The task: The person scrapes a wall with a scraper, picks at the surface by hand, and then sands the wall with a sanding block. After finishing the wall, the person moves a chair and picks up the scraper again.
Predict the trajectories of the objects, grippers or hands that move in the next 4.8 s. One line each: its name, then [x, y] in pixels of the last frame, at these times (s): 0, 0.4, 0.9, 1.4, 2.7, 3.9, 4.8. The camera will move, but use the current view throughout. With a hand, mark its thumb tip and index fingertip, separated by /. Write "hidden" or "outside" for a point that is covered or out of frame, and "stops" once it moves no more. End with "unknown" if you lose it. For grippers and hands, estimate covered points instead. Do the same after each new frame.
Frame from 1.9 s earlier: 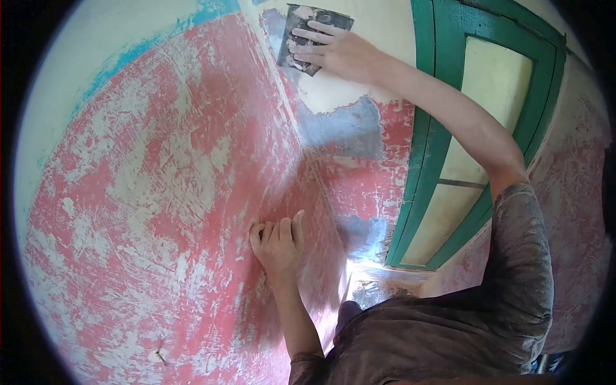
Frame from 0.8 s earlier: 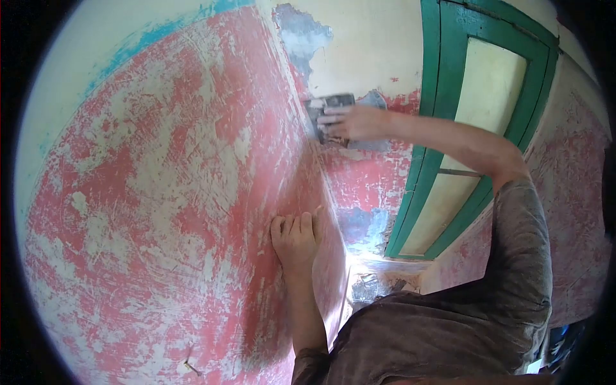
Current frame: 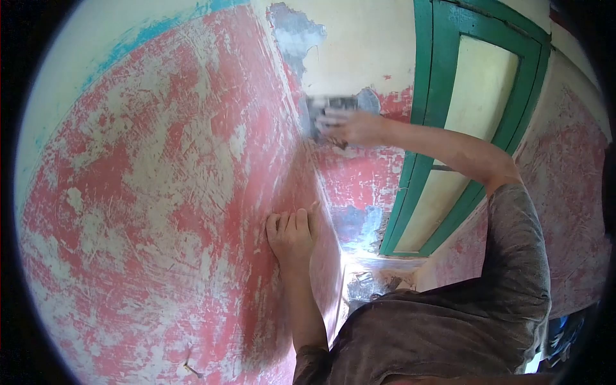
dark worn sandpaper sheet: [331, 118] [335, 88] [334, 122] [327, 119] [328, 121] [417, 264] [425, 287]
left hand: [312, 205]/[304, 221] [311, 204]/[303, 221] [311, 205]/[304, 222] [312, 205]/[303, 220] [314, 206]/[304, 223] [376, 274]/[379, 267] [355, 359]/[288, 339]
right hand: [337, 137]/[321, 131] [337, 113]/[316, 104] [335, 129]/[322, 123] [335, 128]/[320, 124] [340, 126]/[318, 120] [427, 250]/[421, 252] [435, 273]/[427, 275]

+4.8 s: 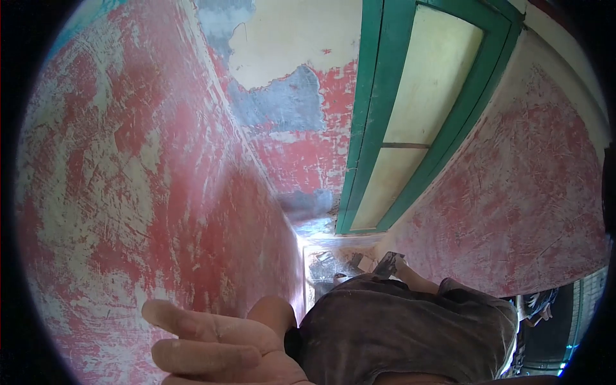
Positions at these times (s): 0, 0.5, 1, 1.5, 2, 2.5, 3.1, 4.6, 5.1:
dark worn sandpaper sheet: [387, 265] [384, 260] [362, 239] [327, 201] [324, 238] [308, 237] [291, 250] [285, 101] [262, 58]
left hand: outside outside [295, 199]/[276, 195] [307, 229]/[295, 223] [331, 241]/[308, 225] [319, 239]/[313, 231] [297, 246]/[292, 243] [170, 257]/[158, 245] [151, 253]/[136, 245]
right hand: [395, 250]/[388, 253] [394, 246]/[387, 249] [366, 231]/[363, 228] [334, 204]/[328, 193] [323, 244]/[320, 233] [316, 256]/[311, 239] [298, 262]/[299, 240] [285, 114]/[293, 93] [268, 79]/[265, 54]

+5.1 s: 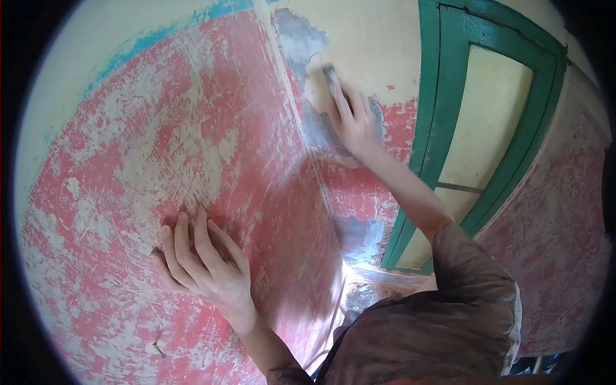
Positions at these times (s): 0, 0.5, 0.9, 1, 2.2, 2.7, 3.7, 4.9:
dark worn sandpaper sheet: [333, 87] [333, 93] [322, 43] [331, 96] [322, 67] [326, 66] [320, 39] [316, 103]
right hand: [337, 106]/[336, 84] [337, 114]/[335, 92] [326, 72]/[325, 46] [337, 112]/[334, 93] [329, 94]/[320, 68] [333, 93]/[325, 64] [329, 70]/[315, 44] [334, 116]/[322, 94]

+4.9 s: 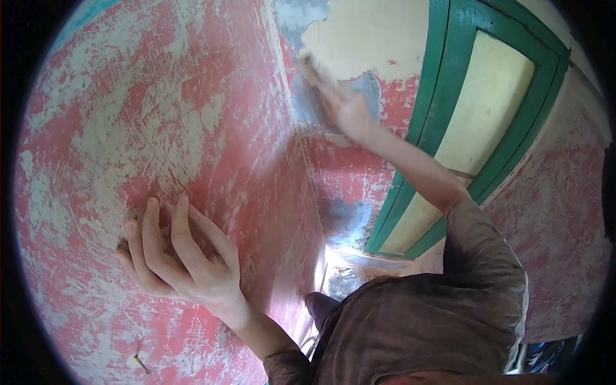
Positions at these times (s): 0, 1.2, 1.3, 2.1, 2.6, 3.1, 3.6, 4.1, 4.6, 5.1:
dark worn sandpaper sheet: [311, 73] [313, 25] [320, 12] [307, 62] [308, 70] [312, 78] [320, 71] [314, 72] [309, 68] [303, 69]
right hand: [329, 89]/[319, 64] [327, 57]/[313, 28] [325, 32]/outside [322, 85]/[309, 58] [318, 88]/[307, 60] [323, 100]/[314, 71] [325, 91]/[318, 62] [321, 90]/[315, 62] [312, 88]/[307, 60] [308, 86]/[303, 57]

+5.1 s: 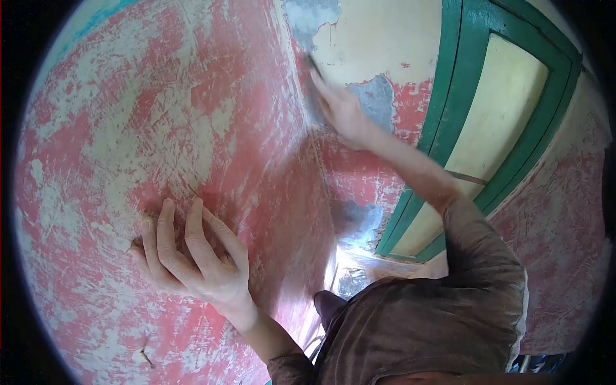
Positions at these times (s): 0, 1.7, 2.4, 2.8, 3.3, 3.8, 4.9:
dark worn sandpaper sheet: [315, 71] [341, 192] [361, 238] [376, 253] [374, 270] [359, 278] [338, 278]
left hand: [197, 210]/[194, 201] [204, 210]/[200, 200] [344, 243]/[318, 225] [357, 249]/[353, 243] [359, 264]/[353, 261] [352, 276]/[341, 271] [330, 279]/[327, 273]
right hand: [320, 88]/[314, 60] [341, 197]/[340, 178] [377, 234]/[358, 238] [386, 242]/[362, 246] [389, 257]/[373, 260] [363, 273]/[359, 270] [340, 290]/[337, 270]

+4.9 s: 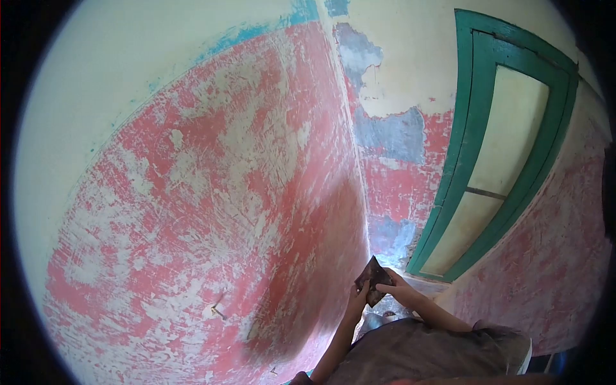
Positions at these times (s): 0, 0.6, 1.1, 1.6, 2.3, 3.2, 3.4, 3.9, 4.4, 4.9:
dark worn sandpaper sheet: [373, 280] [377, 287] [391, 271] [379, 262] [383, 253] [410, 235] [410, 234] [403, 243] [394, 226] [335, 140]
left hand: [366, 281]/[363, 278] [375, 292]/[385, 294] [355, 282]/[349, 280] [229, 303]/[211, 308] [221, 317]/[212, 310] [225, 323]/[215, 309] [228, 322]/[217, 307] [225, 321]/[213, 306] [217, 329]/[204, 315] [225, 324]/[212, 310]
right hand: [376, 287]/[374, 271] [365, 311]/[375, 275] [379, 279]/[383, 259] [372, 270]/[370, 255] [376, 258]/[375, 245] [412, 218]/[399, 220] [415, 213]/[398, 220] [404, 225]/[390, 235] [390, 222]/[386, 210] [321, 162]/[335, 126]

